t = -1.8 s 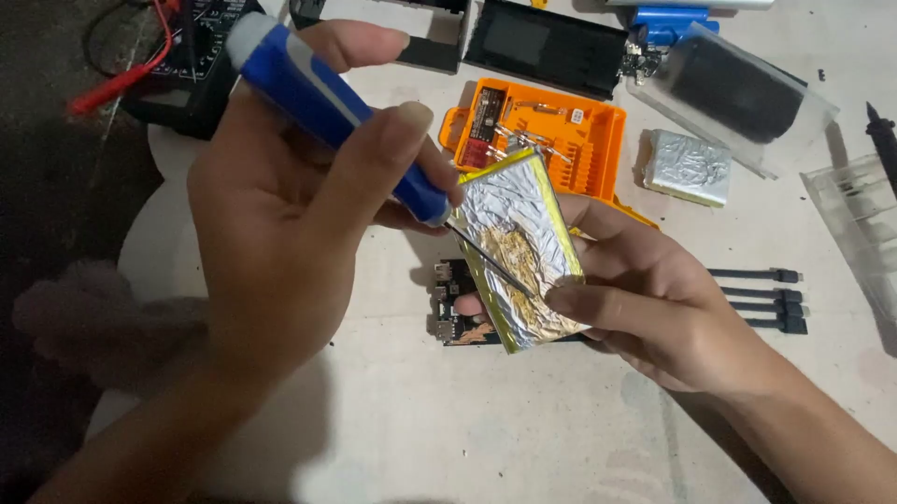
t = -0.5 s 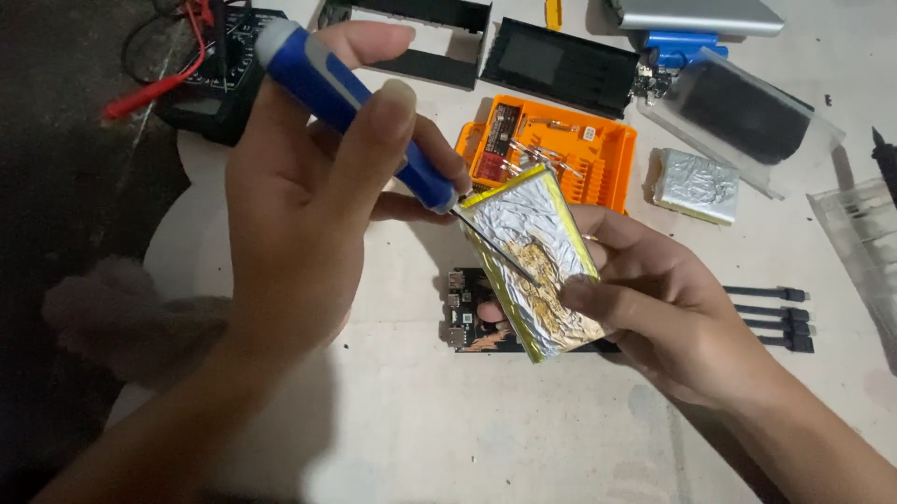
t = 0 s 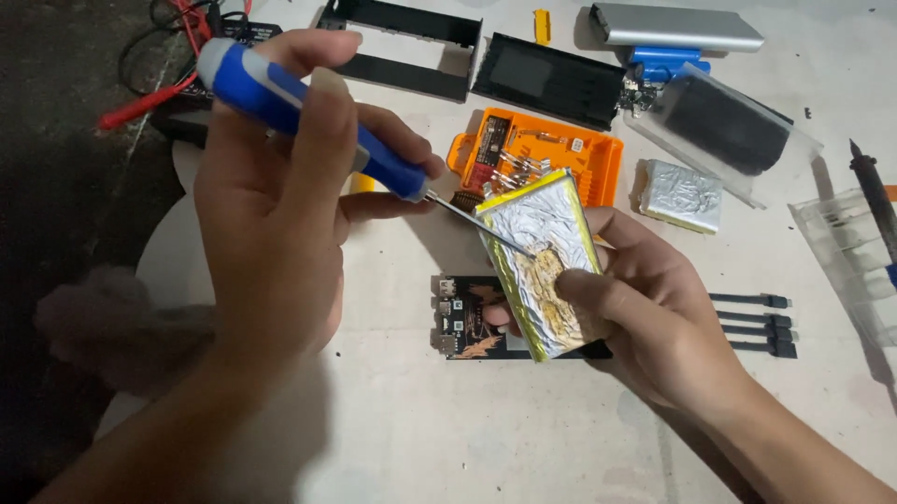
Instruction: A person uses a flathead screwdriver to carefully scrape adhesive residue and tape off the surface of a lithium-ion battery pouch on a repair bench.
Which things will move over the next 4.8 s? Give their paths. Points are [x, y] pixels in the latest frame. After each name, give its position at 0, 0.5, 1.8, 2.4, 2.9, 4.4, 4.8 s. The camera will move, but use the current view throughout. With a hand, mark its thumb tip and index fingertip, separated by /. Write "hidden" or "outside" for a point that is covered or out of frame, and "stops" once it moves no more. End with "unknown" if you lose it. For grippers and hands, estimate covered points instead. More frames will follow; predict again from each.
blue and grey flathead screwdriver: [343, 143] [356, 155] [349, 154] [483, 269] [542, 196] [399, 34] [373, 80]
silver battery pouch with yellow edges and glue residue: [541, 266] [547, 273] [513, 275] [642, 202] [834, 137] [676, 227] [553, 238]
black power bank circuit board with attached cables: [488, 321] [488, 321] [488, 321] [521, 318] [548, 263] [565, 131] [565, 131]
left hand: [330, 103]/[345, 62] [344, 109]/[357, 68] [387, 141]/[347, 48] [498, 367]/[460, 282] [486, 282]/[504, 193] outside/[445, 27] [352, 21]/[417, 53]
right hand: [566, 283]/[541, 227] [577, 269]/[560, 251] [521, 315]/[494, 246] [664, 179]/[608, 163] outside/[813, 118] [706, 186]/[671, 189] [562, 206]/[557, 197]

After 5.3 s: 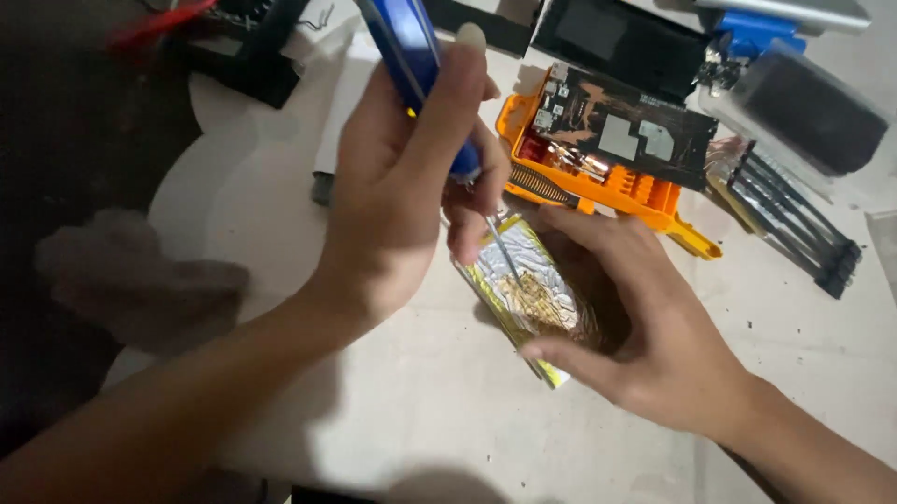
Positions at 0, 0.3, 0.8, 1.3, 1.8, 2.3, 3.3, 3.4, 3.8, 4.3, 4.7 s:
blue and grey flathead screwdriver: [437, 112] [436, 133] [403, 173] [371, 236] [386, 226] [388, 236] [397, 261] [396, 260] [398, 260] [399, 274] [409, 275]
left hand: [464, 71]/[485, 100] [513, 132]/[485, 158] [500, 175]/[442, 187] [456, 229]/[446, 250] [430, 217]/[429, 190] [437, 248]/[427, 236] [453, 270]/[444, 265] [454, 270]/[443, 262] [458, 268]/[447, 260] [465, 287]/[451, 282] [470, 287]/[452, 288]
right hand: [526, 354]/[541, 212] [535, 347]/[529, 238] [521, 375]/[524, 237] [517, 379]/[512, 248] [518, 379]/[507, 255] [519, 380]/[509, 257] [538, 367]/[509, 250] [536, 364]/[518, 250] [535, 363]/[517, 250] [536, 366]/[521, 246] [535, 366]/[524, 249]

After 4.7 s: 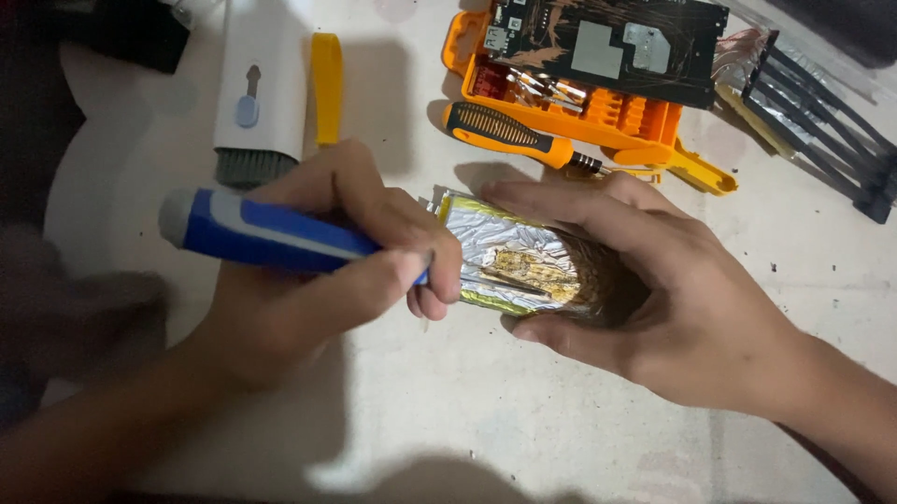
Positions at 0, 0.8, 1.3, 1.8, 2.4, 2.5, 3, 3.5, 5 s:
blue and grey flathead screwdriver: [329, 248] [332, 242] [336, 245] [339, 212] [356, 216] [353, 210] [351, 215] [348, 221] [364, 247]
left hand: [415, 259]/[394, 261] [416, 251]/[404, 249] [424, 259]/[406, 254] [410, 226]/[408, 217] [425, 231]/[423, 225] [419, 230]/[422, 222] [421, 229]/[420, 222] [423, 236]/[420, 224] [444, 260]/[443, 256]

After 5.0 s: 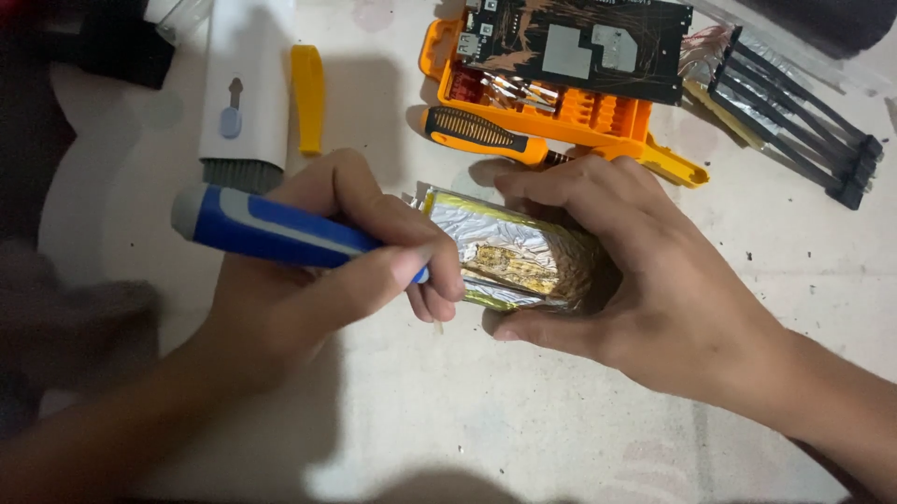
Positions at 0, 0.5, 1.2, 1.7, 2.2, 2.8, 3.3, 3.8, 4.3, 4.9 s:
blue and grey flathead screwdriver: [339, 248] [348, 236] [360, 236] [362, 231] [346, 247] [360, 253] [357, 239] [324, 212] [324, 218] [332, 221]
silver battery pouch with yellow edges and glue residue: [507, 255] [507, 254] [508, 255] [509, 255] [506, 254] [506, 256] [503, 255] [469, 282] stops
left hand: [417, 257]/[417, 253] [418, 251]/[417, 244] [435, 248]/[433, 241] [439, 242]/[433, 242] [429, 263]/[410, 250] [439, 267]/[423, 252] [427, 254]/[396, 196] [404, 220]/[352, 150] [403, 225]/[357, 155] [420, 233]/[402, 210]
right hand: [497, 339]/[493, 186] [495, 342]/[495, 190] [495, 340]/[501, 186] [494, 338]/[496, 192] [494, 339]/[495, 190] [495, 338]/[494, 193] [493, 340]/[499, 192] [500, 342]/[493, 161] [498, 338]/[493, 161] [494, 340]/[489, 172]

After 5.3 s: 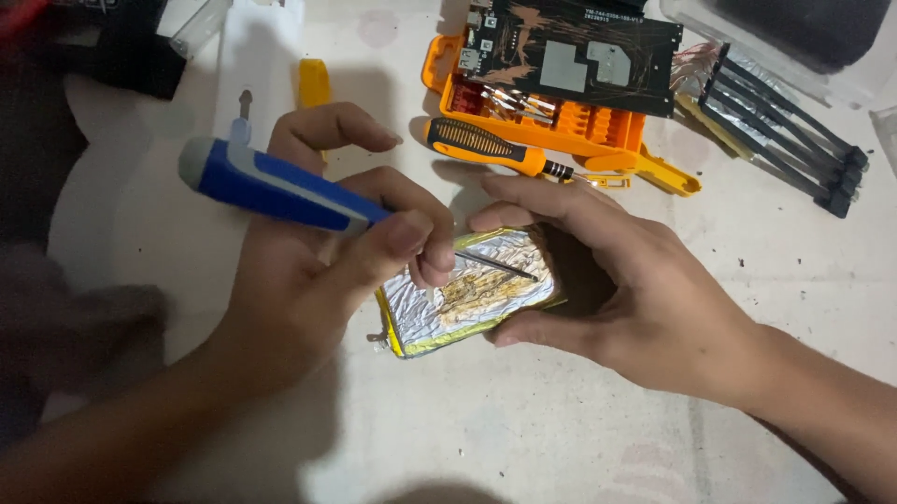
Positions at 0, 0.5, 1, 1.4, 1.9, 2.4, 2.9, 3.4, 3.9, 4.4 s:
blue and grey flathead screwdriver: [343, 213] [334, 225] [343, 230] [328, 211] [341, 223] [342, 201] [318, 185] [313, 182] [306, 180] [305, 176]
left hand: [415, 225]/[390, 166] [429, 242]/[382, 179] [440, 256]/[402, 200] [412, 222]/[384, 185] [431, 249]/[398, 195] [412, 209]/[390, 171] [369, 172]/[364, 152] [366, 170]/[364, 153] [360, 165]/[354, 150] [357, 165]/[350, 146]
right hand: [499, 345]/[489, 182] [496, 343]/[488, 184] [495, 346]/[487, 186] [495, 344]/[487, 184] [494, 348]/[486, 188] [494, 343]/[490, 183] [532, 312]/[534, 267] [533, 288]/[539, 274] [549, 249]/[560, 249] [596, 173]/[587, 167]

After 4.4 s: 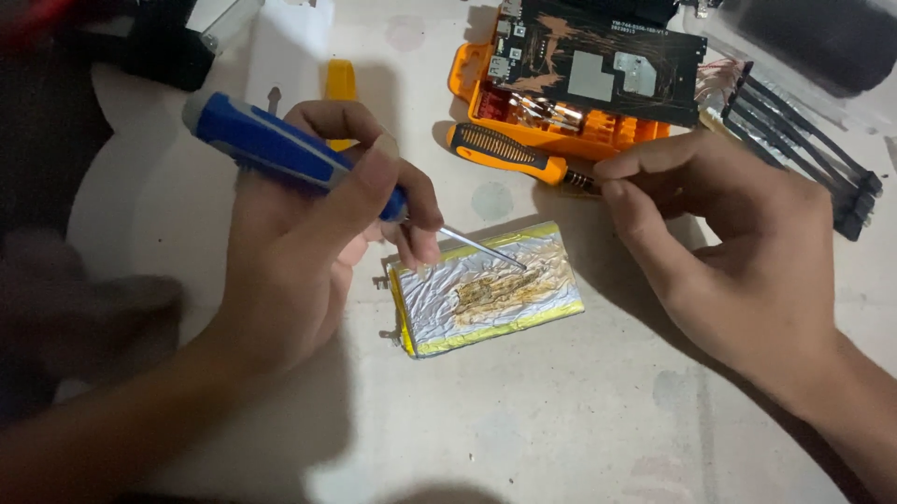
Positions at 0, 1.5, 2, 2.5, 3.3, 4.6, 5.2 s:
blue and grey flathead screwdriver: [339, 174] [286, 208] [289, 228] [300, 250] [297, 257] [312, 264] [312, 294]
silver battery pouch with yellow edges and glue residue: [485, 290] [499, 283] [502, 283] [505, 284] stops
left hand: [393, 164]/[383, 145] [342, 189]/[353, 164] [372, 196]/[370, 185] [382, 224]/[392, 218] [377, 231]/[399, 227] [401, 241]/[422, 237] [403, 266]/[430, 264]
right hand: [619, 184]/[611, 177] [529, 352]/[524, 229] [523, 354]/[529, 235] [522, 355]/[525, 237] [521, 356]/[525, 241] [519, 356]/[520, 242] [519, 357]/[516, 245]

